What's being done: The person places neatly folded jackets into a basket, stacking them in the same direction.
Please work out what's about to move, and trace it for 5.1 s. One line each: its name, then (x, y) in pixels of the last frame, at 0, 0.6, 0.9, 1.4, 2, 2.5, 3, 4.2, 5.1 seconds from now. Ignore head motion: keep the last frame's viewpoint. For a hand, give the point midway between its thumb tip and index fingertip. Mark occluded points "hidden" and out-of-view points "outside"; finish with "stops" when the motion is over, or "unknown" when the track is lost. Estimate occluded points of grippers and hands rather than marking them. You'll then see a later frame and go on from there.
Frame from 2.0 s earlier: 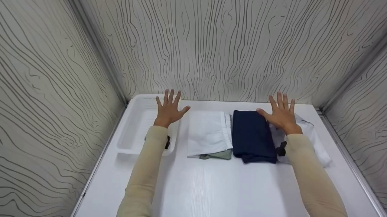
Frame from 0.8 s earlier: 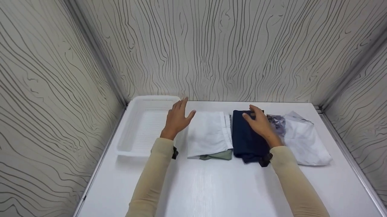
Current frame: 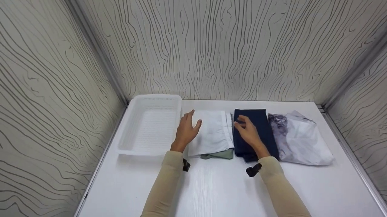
folded white and green garment bundle: (211, 134) (211, 134) (211, 134) (210, 135) (207, 143) (210, 143) (212, 144) (211, 133) (205, 124)
left hand: (202, 120) (202, 129) (200, 133) (196, 137) (195, 144) (197, 140) (199, 138) (198, 127) (191, 118)
right hand: (242, 124) (237, 131) (235, 135) (230, 138) (230, 140) (231, 140) (234, 138) (233, 126) (228, 120)

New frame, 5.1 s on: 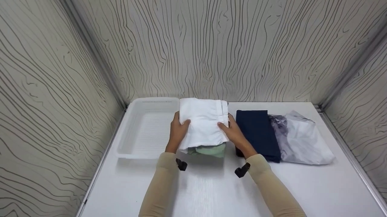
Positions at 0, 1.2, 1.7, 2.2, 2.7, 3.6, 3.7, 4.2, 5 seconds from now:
folded white and green garment bundle: (204, 126) (187, 122) (180, 122) (172, 122) (165, 122) (157, 124) (156, 124) (155, 127) (154, 132)
left hand: (190, 120) (174, 116) (166, 117) (158, 117) (152, 116) (144, 121) (144, 121) (142, 124) (142, 134)
right hand: (227, 122) (212, 118) (205, 118) (196, 117) (190, 118) (182, 120) (181, 120) (178, 123) (172, 133)

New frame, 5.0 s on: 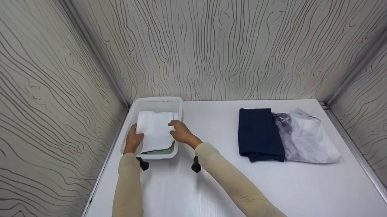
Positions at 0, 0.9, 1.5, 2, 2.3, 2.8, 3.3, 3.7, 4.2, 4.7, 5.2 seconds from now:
left hand: (144, 134) (153, 124) (170, 117) (185, 116) (194, 116) (208, 118) (218, 122) (224, 125) (230, 132) (234, 139) (238, 143)
right hand: (174, 133) (181, 127) (195, 119) (211, 118) (221, 117) (236, 117) (246, 120) (254, 124) (264, 127) (270, 131) (274, 135)

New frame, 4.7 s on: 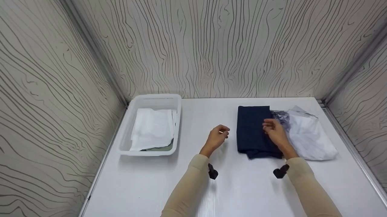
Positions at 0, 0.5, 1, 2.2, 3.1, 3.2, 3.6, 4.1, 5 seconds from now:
folded navy garment: (258, 132) (258, 132) (258, 132) (250, 134) (243, 141) (242, 141) (240, 141) (235, 138) (226, 131)
left hand: (233, 136) (237, 140) (240, 141) (235, 139) (232, 137) (231, 137) (228, 137) (225, 132) (218, 125)
right hand: (268, 128) (272, 132) (277, 135) (270, 136) (258, 139) (257, 138) (254, 137) (246, 131) (238, 126)

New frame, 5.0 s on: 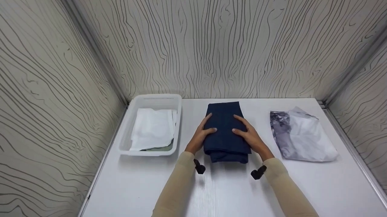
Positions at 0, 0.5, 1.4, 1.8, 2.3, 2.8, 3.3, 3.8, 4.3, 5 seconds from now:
folded navy garment: (226, 131) (222, 128) (211, 122) (206, 121) (200, 119) (193, 117) (188, 116) (181, 117) (174, 118) (167, 118)
left hand: (219, 126) (215, 122) (202, 118) (197, 116) (191, 115) (184, 115) (179, 113) (172, 114) (166, 115) (157, 116)
right hand: (238, 127) (233, 123) (223, 118) unknown

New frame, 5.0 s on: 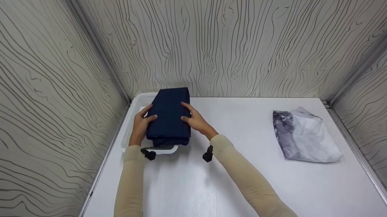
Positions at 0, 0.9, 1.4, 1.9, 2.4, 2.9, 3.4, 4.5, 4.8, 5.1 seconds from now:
folded navy garment: (169, 117) (159, 116) (155, 116) (156, 120) (159, 122) stops
left hand: (160, 115) (148, 112) (143, 114) (147, 121) (161, 133) (161, 135) (160, 134) (187, 122) (201, 123) (211, 123)
right hand: (186, 115) (176, 114) (172, 116) (175, 123) (176, 135) (177, 137) (179, 135) (207, 124) (220, 122) (231, 121)

